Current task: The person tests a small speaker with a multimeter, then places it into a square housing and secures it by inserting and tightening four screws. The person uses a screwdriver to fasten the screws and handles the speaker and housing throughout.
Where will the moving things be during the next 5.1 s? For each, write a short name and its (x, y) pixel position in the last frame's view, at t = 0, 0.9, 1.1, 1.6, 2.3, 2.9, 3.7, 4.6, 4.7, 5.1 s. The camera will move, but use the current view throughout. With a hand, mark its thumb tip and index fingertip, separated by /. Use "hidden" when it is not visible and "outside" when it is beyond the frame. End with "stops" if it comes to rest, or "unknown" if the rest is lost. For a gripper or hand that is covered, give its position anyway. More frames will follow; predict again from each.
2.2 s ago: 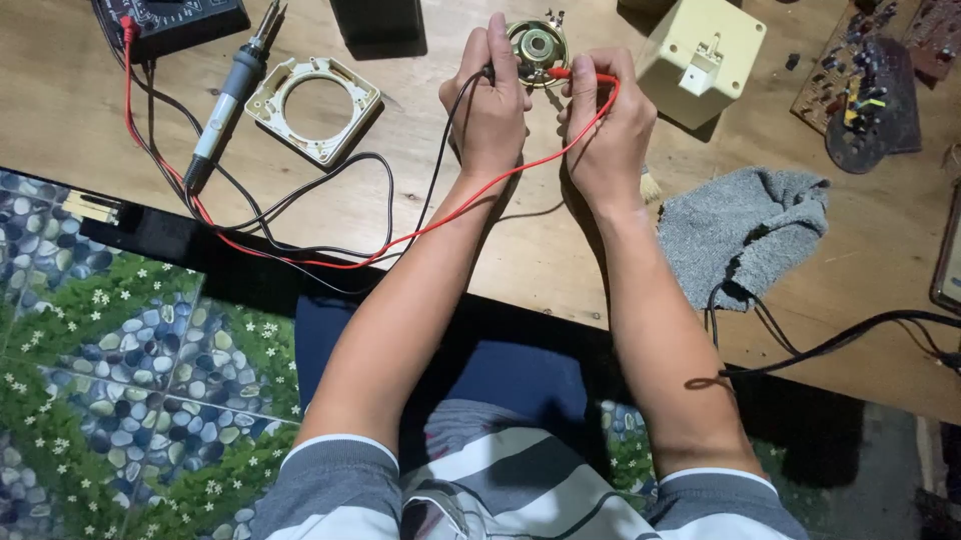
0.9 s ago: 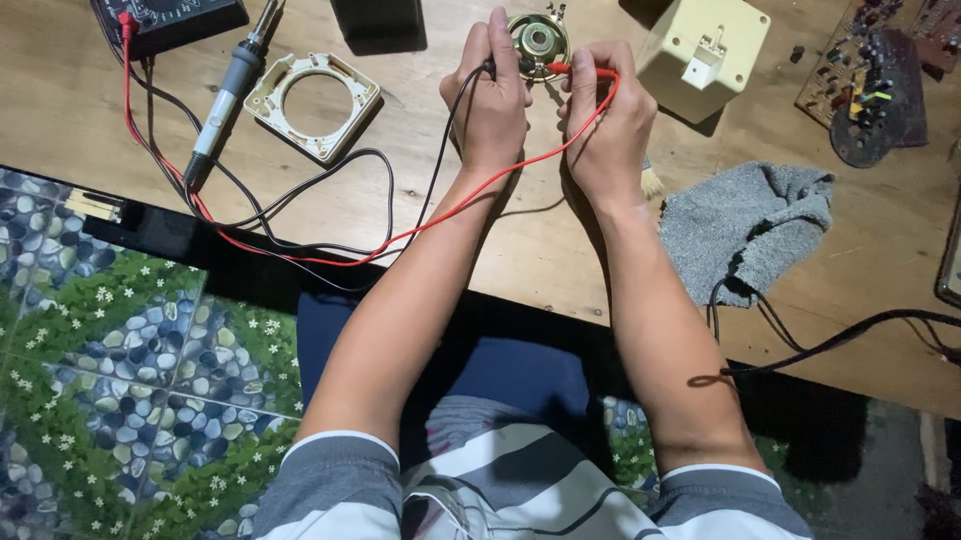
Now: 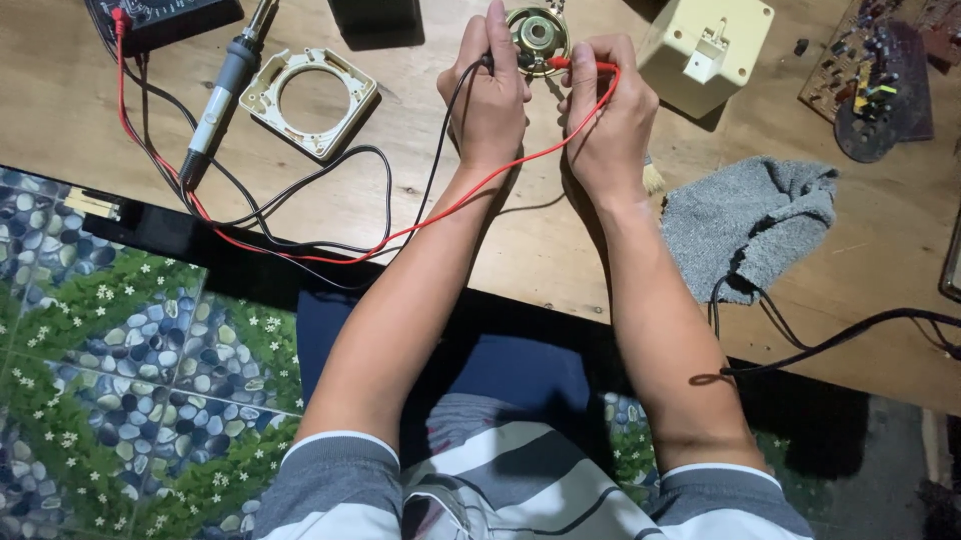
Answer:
left hand: (498, 16)/(508, 59) (501, 19)/(510, 58) (500, 18)/(508, 61) (502, 20)/(511, 60) (503, 20)/(511, 60) (501, 21)/(511, 58) (500, 24)/(513, 47) (501, 26)/(514, 48) (501, 25)/(516, 44) (502, 25)/(517, 36)

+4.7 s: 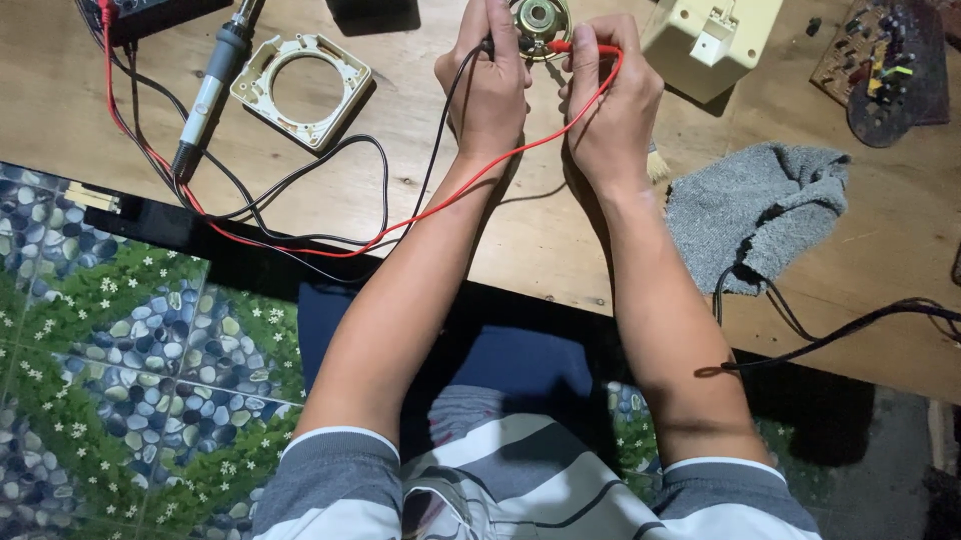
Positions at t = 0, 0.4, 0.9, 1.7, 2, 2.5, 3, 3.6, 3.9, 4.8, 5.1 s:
red multimeter probe: (563, 46) (562, 47) (562, 46) (562, 46) (562, 46) (563, 45) (563, 45) (563, 45) (562, 45) (564, 40) (540, 27)
left hand: (499, 5)/(515, 25) (500, 5)/(516, 18) (499, 6)/(514, 26) (499, 6)/(513, 35) (498, 7)/(511, 33) (497, 9)/(512, 31) (498, 9)/(513, 35) (498, 9)/(512, 38) (499, 7)/(515, 33) outside/(510, 28) (459, 17)/(494, 50)
right hand: (585, 28)/(575, 50) (584, 29)/(575, 49) (586, 29)/(576, 50) (584, 30)/(576, 47) (584, 30)/(574, 51) (586, 28)/(574, 48) (588, 28)/(575, 48) (586, 29)/(574, 49) (586, 29)/(575, 47) (587, 27)/(577, 44) (550, 42)/(550, 42)

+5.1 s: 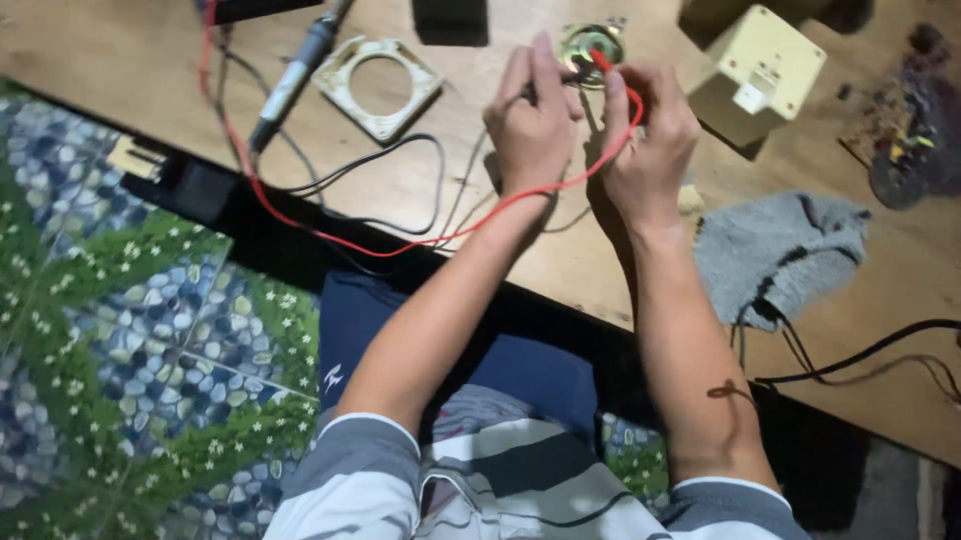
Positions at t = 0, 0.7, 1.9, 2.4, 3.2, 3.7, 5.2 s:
cream square housing frame with round hole: (378, 89) (378, 89) (378, 89) (378, 89) (378, 89) (353, 92) (552, 156)
red multimeter probe: (602, 63) (402, 123) (240, 103) (256, 84) stops
black multimeter probe: (559, 79) (402, 159) (164, 103) stops
left hand: (541, 44)/(563, 77) (346, 148)/(390, 154) (218, 250)/(187, 241) (138, 202)/(113, 181) (254, 79)/(219, 36) (230, 83)/(186, 40) (451, 249)/(460, 261)
right hand: (615, 76)/(614, 76) (389, 152)/(377, 144) (241, 95)/(229, 71) outside outside (326, 116)/(333, 67) (528, 208)/(592, 135)

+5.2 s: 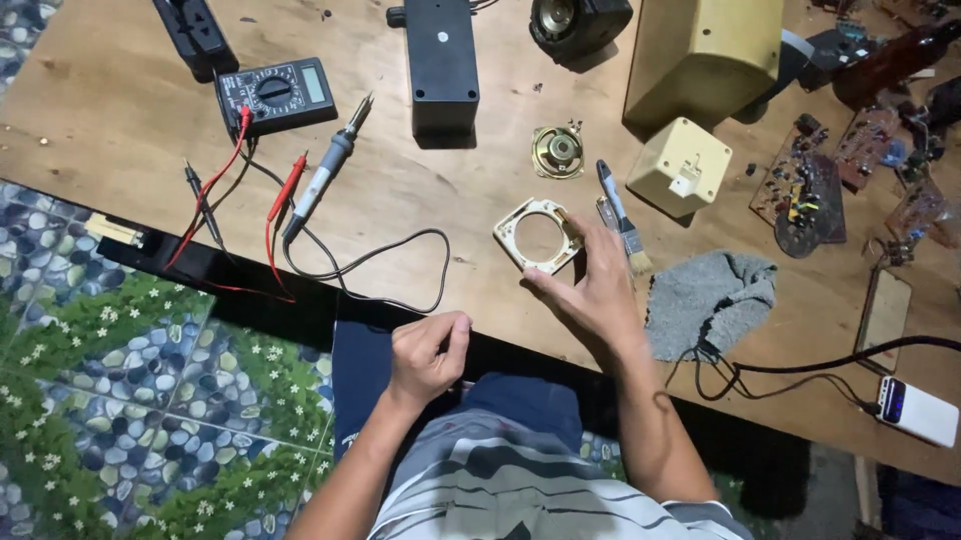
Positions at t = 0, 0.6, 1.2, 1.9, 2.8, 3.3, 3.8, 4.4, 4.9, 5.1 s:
small round brass speaker: (559, 152) (554, 150) (553, 148) (532, 228) (533, 237) stops
left hand: (463, 316)/(470, 325) (526, 295)/(503, 251) (562, 289)/(494, 205) (534, 287)/(503, 201) (532, 294)/(495, 198) (531, 294)/(495, 198) (534, 294)/(496, 196) (535, 288)/(529, 220) stops
right hand: (522, 278)/(568, 217) (560, 181)/(567, 145) (556, 179)/(561, 145) (545, 264)/(550, 236) (534, 268)/(539, 238) (533, 266)/(537, 239) (532, 266)/(536, 238) (546, 262)/(558, 230) stops

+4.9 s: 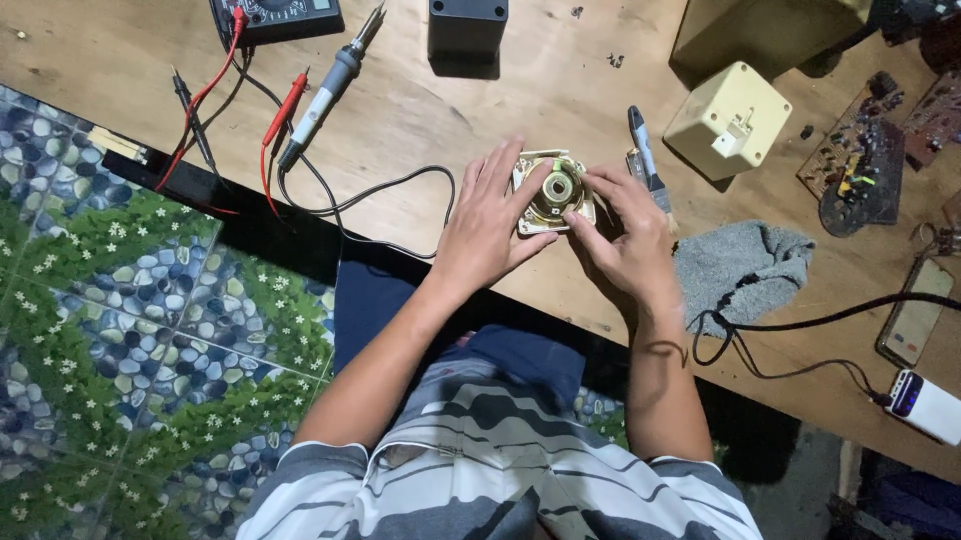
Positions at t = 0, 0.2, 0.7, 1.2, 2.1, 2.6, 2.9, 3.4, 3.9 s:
left hand: (554, 238)/(551, 165) (554, 238)/(553, 164) (555, 236)/(554, 159) (557, 236)/(550, 155) (557, 237)/(554, 163) (556, 237)/(552, 156) (558, 239)/(539, 142) (555, 237)/(571, 174) (555, 231)/(555, 158)
right hand: (567, 214)/(582, 177) (569, 214)/(582, 176) (585, 211)/(585, 179) (588, 206)/(586, 177) (587, 204)/(585, 177) (581, 205)/(584, 175) (564, 210)/(568, 177) (562, 211)/(563, 192) (564, 211)/(562, 190)

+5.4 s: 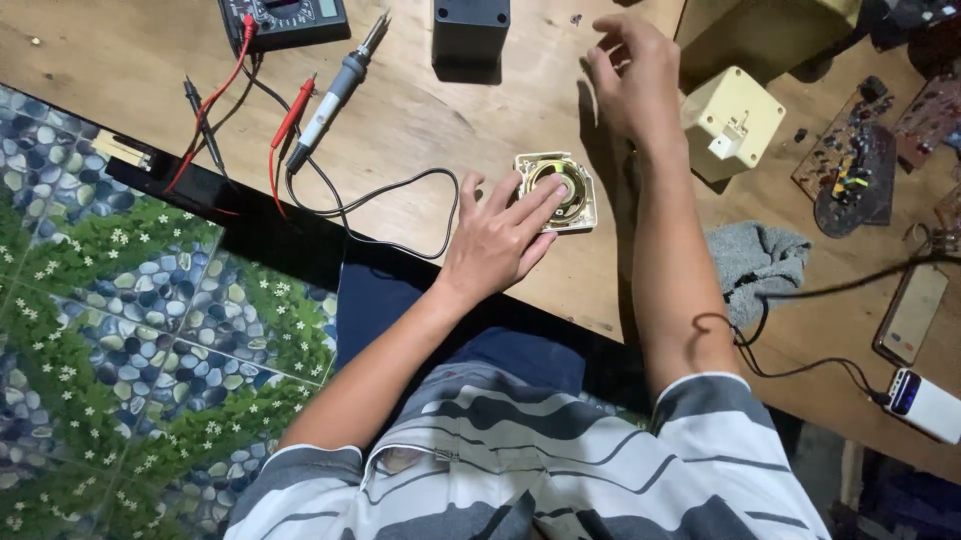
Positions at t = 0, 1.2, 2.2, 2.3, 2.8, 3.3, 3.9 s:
right hand: (593, 46)/(593, 26) (623, 37)/(614, 31) (610, 63)/(608, 56) (611, 62)/(607, 59) (619, 66)/(613, 64) (665, 41)/(657, 22) (619, 62)/(612, 62)

